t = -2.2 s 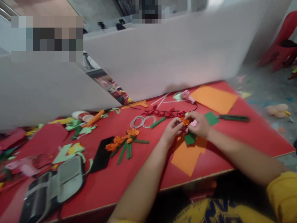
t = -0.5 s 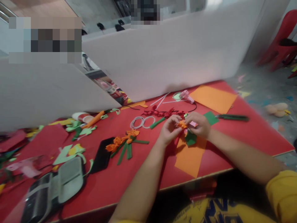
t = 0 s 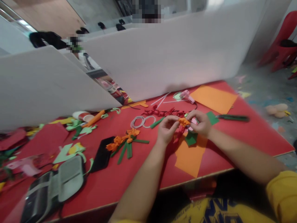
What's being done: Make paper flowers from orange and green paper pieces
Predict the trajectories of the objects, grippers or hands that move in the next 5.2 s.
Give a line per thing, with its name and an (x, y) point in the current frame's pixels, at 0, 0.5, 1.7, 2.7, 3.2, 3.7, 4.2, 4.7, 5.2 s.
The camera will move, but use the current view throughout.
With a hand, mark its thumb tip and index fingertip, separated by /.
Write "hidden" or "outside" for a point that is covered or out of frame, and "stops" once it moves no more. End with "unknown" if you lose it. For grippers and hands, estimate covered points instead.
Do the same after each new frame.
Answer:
right hand: (190, 122)/(187, 121) (188, 122)/(183, 121) (186, 120)/(186, 121) (184, 123)/(185, 118) (184, 118)/(188, 115) (183, 123)/(185, 121) (185, 122)/(187, 122) (186, 125)/(187, 125) (188, 124)/(190, 124)

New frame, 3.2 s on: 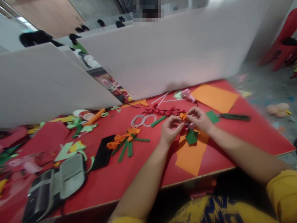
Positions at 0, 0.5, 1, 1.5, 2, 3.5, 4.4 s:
right hand: (185, 117)/(189, 114) (184, 122)/(186, 119) (186, 121)/(188, 121) (186, 124)/(188, 124) (189, 123)/(191, 123) (190, 121)/(194, 124) (190, 122)/(194, 121)

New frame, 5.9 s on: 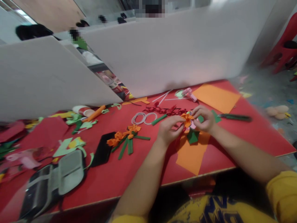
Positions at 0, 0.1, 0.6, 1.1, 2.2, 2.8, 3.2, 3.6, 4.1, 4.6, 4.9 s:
left hand: (183, 124)/(185, 121) (183, 124)/(185, 122) (180, 121)/(179, 119) (181, 120)/(178, 112) (182, 122)/(179, 118) (180, 116)/(176, 113) (180, 117)/(176, 113) (185, 121)/(180, 115) (184, 120)/(180, 114) (186, 124)/(183, 114) (185, 120)/(181, 114)
right hand: (193, 120)/(195, 121) (193, 119)/(195, 121) (193, 119)/(194, 118) (187, 120)/(187, 115) (191, 121)/(189, 117) (188, 117)/(191, 117) (190, 117)/(189, 115) (190, 121)/(186, 120) (189, 121)/(185, 120) (190, 120)/(187, 120) (190, 120)/(189, 120)

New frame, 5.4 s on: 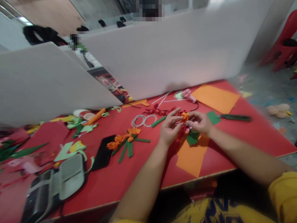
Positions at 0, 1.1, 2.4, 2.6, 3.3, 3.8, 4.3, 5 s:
right hand: (185, 122)/(187, 120) (184, 123)/(186, 120) (187, 122)/(186, 116) (189, 122)/(187, 118) (189, 122)/(185, 123) (188, 125)/(186, 112) (185, 123)/(185, 121) (187, 120)/(186, 121)

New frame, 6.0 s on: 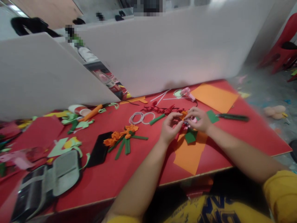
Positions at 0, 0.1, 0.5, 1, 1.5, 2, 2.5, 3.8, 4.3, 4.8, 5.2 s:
small folded orange paper flower: (184, 115) (184, 116) (185, 117) (183, 119) (182, 121) (183, 116) (185, 120) (182, 115) stops
right hand: (185, 120)/(185, 121) (185, 121)/(187, 120) (186, 119)/(184, 118) (184, 118)/(188, 118) (185, 124)/(184, 122) (185, 118)/(187, 114) (183, 118)/(185, 118) (186, 119)/(185, 120) (187, 118)/(187, 117) stops

